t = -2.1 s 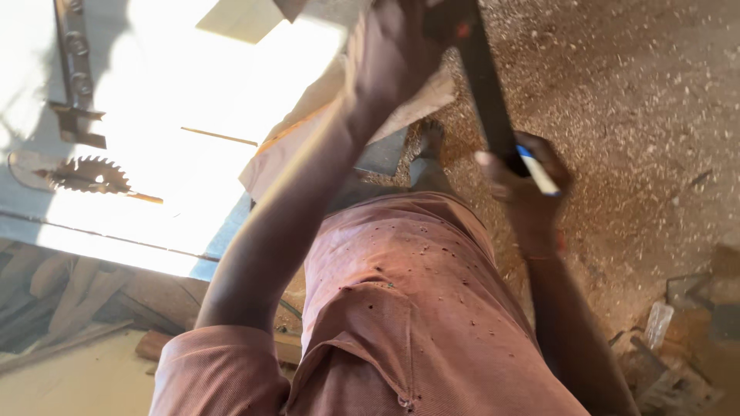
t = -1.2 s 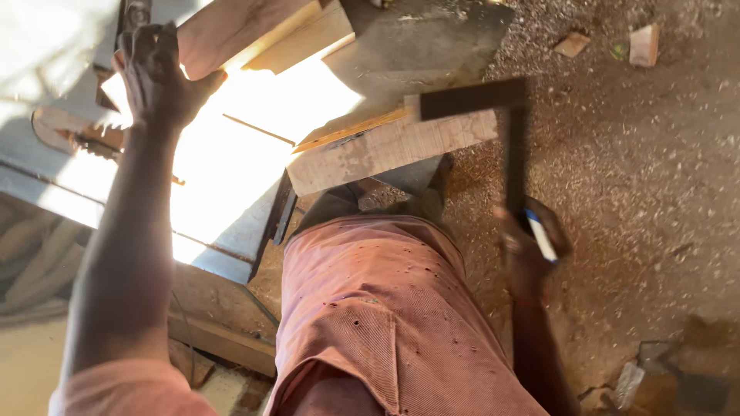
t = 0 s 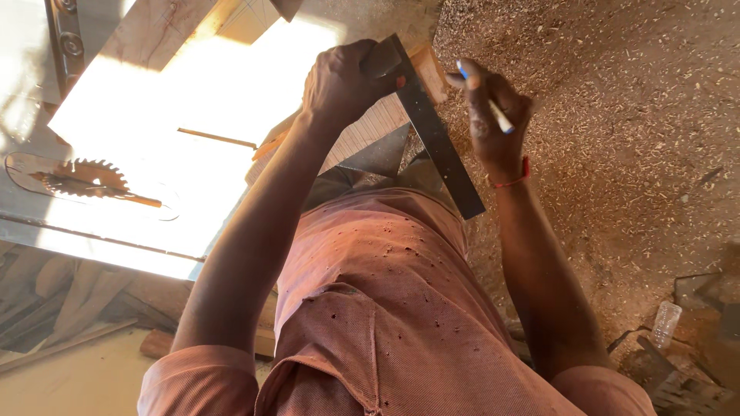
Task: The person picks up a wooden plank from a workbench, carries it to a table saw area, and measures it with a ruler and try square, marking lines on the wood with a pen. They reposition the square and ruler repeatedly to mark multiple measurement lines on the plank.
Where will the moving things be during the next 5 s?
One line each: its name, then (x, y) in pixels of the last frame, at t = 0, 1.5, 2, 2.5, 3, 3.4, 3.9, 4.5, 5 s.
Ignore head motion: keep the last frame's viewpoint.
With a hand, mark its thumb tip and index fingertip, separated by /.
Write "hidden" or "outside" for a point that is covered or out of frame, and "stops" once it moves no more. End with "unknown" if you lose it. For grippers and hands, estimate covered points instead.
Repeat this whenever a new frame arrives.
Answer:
black metal try square: (419, 113) (436, 77) outside (438, 48) (412, 68) (410, 72) (414, 68) (411, 64) (410, 50)
white pen with blue tip: (488, 101) (518, 114) (529, 85) (540, 58) (503, 80) (506, 80) (513, 69) (514, 63) (518, 41)
left hand: (403, 82)/(377, 53) (420, 48)/(404, 20) (584, 17)/outside (427, 84)/(403, 50) (373, 93)/(374, 77) (376, 89)/(370, 65) (376, 95)/(374, 72) (375, 83)/(373, 70) (372, 66)/(371, 61)
right hand: (470, 85)/(460, 64) (493, 98)/(494, 106) (495, 2)/(489, 15) (499, 21)/(494, 34) (475, 57)/(479, 55) (474, 60)/(473, 61) (479, 51)/(483, 44) (482, 48)/(484, 43) (485, 28)/(486, 21)

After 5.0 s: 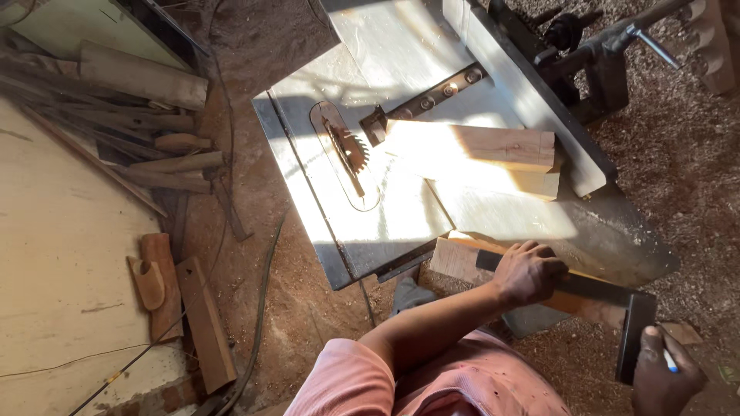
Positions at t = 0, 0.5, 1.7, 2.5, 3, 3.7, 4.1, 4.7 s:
black metal try square: (592, 290) (579, 297) (591, 301) (581, 320) (582, 319) (579, 321) (570, 318) (569, 320)
white pen with blue tip: (669, 359) (687, 363) (554, 331) (657, 392) (652, 391) (676, 362) (627, 330) (644, 374)
left hand: (568, 276)/(569, 272) (529, 282)/(537, 271) (562, 287)/(560, 282) (540, 322)/(551, 299) (538, 322)/(552, 302) (538, 320)/(548, 305) (538, 321)/(547, 304) (533, 317)/(542, 296)
right hand: (651, 329)/(652, 324) (661, 346)/(662, 341) (553, 318)/(558, 313) (641, 351)/(625, 360) (636, 354)/(621, 362) (663, 343)/(659, 339) (609, 316)/(611, 320) (614, 344)/(606, 347)

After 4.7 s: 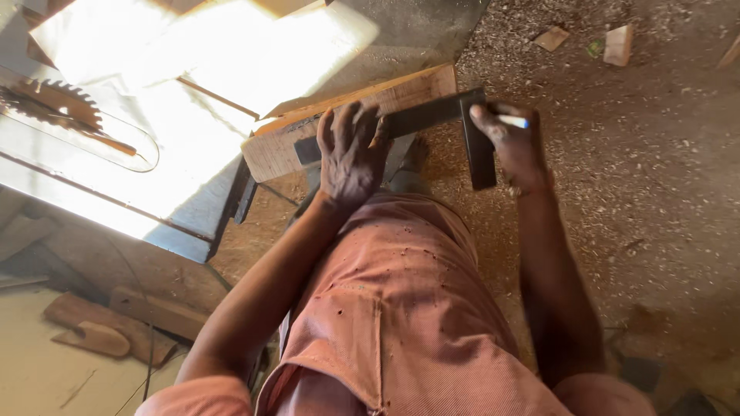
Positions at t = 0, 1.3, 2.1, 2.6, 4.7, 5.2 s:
black metal try square: (425, 117) (438, 108) (435, 104) (436, 100) (433, 142) (458, 120)
white pen with blue tip: (510, 120) (541, 164) (495, 98) (510, 148) (480, 153) (472, 86)
left hand: (389, 141)/(385, 114) (455, 136)/(412, 50) (456, 134)/(411, 48) (458, 130)/(414, 44) (456, 92)/(449, 71) unknown
right hand: (474, 111)/(473, 115) (517, 132)/(505, 134) (468, 86)/(467, 88) (480, 142)/(480, 133) (470, 122)/(466, 124) (483, 67)/(470, 85)

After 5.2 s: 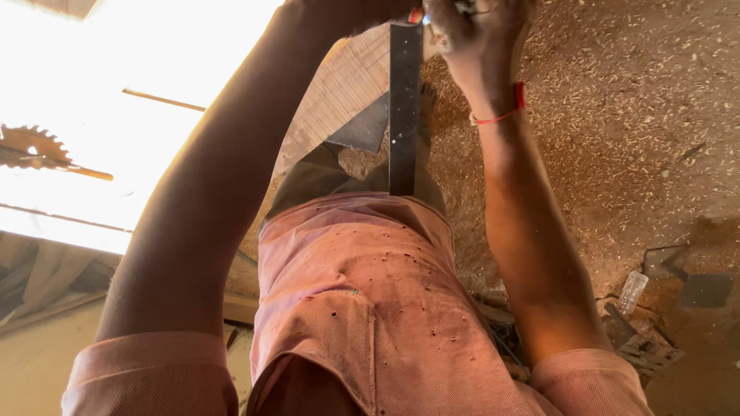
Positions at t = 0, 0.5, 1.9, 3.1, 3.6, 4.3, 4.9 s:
black metal try square: (434, 60) (462, 17) (392, 64) (406, 73) (407, 71) outside (413, 20)
white pen with blue tip: (439, 14) (496, 134) (459, 81) (430, 34) (459, 66) (512, 31) (513, 58)
thick wooden plank with rough orange edge: (347, 81) hidden (12, 51) stops
right hand: outside/(437, 12) (459, 120)/(492, 102) (431, 83)/(449, 44) (409, 31)/(411, 15) (438, 47)/(437, 54) (481, 15)/(477, 1) (494, 28)/(488, 30)

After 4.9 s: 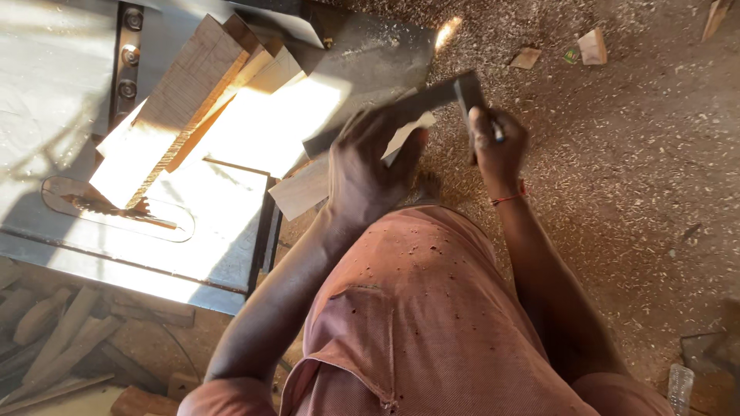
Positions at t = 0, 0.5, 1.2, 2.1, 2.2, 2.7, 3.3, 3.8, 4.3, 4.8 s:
black metal try square: (422, 102) (405, 130) (409, 137) (402, 146) (402, 147) (439, 129) (403, 131) (404, 122) (404, 131) (405, 130)
white pen with blue tip: (496, 129) (476, 141) (480, 149) (439, 95) (439, 98) (403, 126) (486, 136) (481, 128) (461, 146) (461, 135)
left hand: (424, 136)/(413, 113) (385, 160)/(367, 136) (385, 168)/(370, 144) (391, 168)/(375, 145) (391, 168)/(376, 145) (386, 165)/(375, 143) (379, 147)/(371, 131) (378, 139)/(373, 128) (378, 144)/(373, 138) (377, 143)/(373, 138)
right hand: (479, 109)/(475, 114) (453, 126)/(453, 134) (458, 135)/(458, 142) (422, 96)/(428, 115) (424, 98)/(431, 114) (390, 134)/(396, 137) (458, 125)/(459, 121) (457, 117)/(457, 110) (446, 136)/(444, 139) (436, 132)/(438, 133)

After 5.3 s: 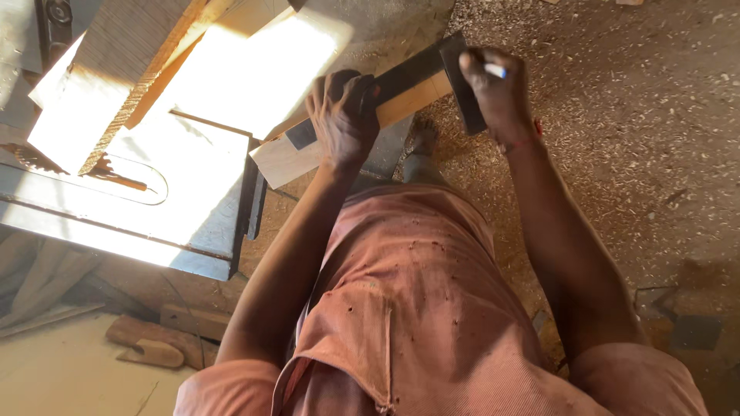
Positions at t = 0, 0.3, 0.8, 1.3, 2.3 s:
black metal try square: (410, 73) (428, 109) (424, 93) (429, 86) (428, 86)
white pen with blue tip: (494, 69) (493, 143) (490, 151) (537, 110) (501, 86)
left hand: (376, 89)/(368, 73) (413, 85)/(355, 31) (445, 113)/(384, 37) (447, 108)/(387, 35) (449, 106)/(386, 37)
right hand: (465, 57)/(468, 52) (466, 130)/(467, 134) (469, 137)/(468, 137) (514, 85)/(503, 92) (476, 82)/(473, 88)

